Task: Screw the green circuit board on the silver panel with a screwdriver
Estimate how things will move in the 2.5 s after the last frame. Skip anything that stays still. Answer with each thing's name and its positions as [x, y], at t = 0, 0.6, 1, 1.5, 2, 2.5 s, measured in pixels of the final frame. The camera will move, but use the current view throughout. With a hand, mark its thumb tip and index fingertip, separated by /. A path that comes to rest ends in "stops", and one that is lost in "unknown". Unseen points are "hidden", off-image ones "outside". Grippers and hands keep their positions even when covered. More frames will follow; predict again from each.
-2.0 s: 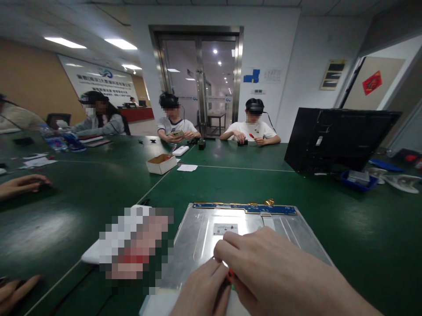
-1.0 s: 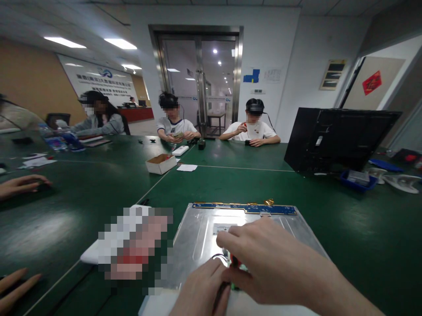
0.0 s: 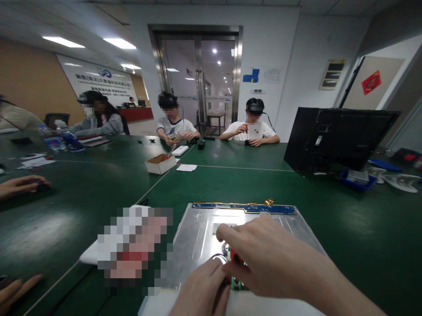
right hand: [229, 267]/[226, 252] [231, 267]/[228, 253] [224, 273]/[228, 250] [236, 270]/[229, 257] [237, 271]/[232, 260] [235, 267]/[232, 258]

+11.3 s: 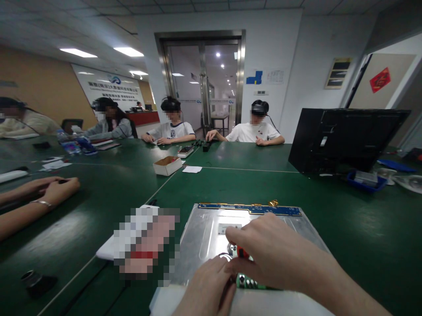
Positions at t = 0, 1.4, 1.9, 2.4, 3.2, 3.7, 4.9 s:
right hand: [233, 266]/[238, 254] [240, 263]/[236, 253] [242, 263]/[237, 256] [243, 265]/[238, 256] [230, 262]/[236, 247] [237, 260]/[233, 249] [235, 264]/[237, 252]

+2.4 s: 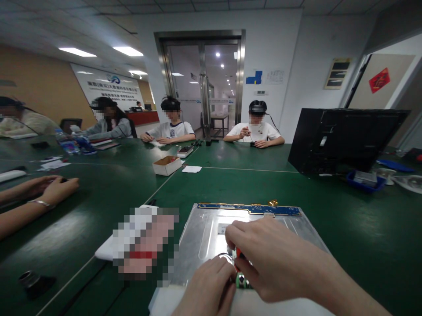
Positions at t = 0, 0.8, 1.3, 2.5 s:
right hand: [242, 265]/[237, 256] [230, 262]/[235, 247] [236, 260]/[233, 249] [234, 264]/[236, 252]

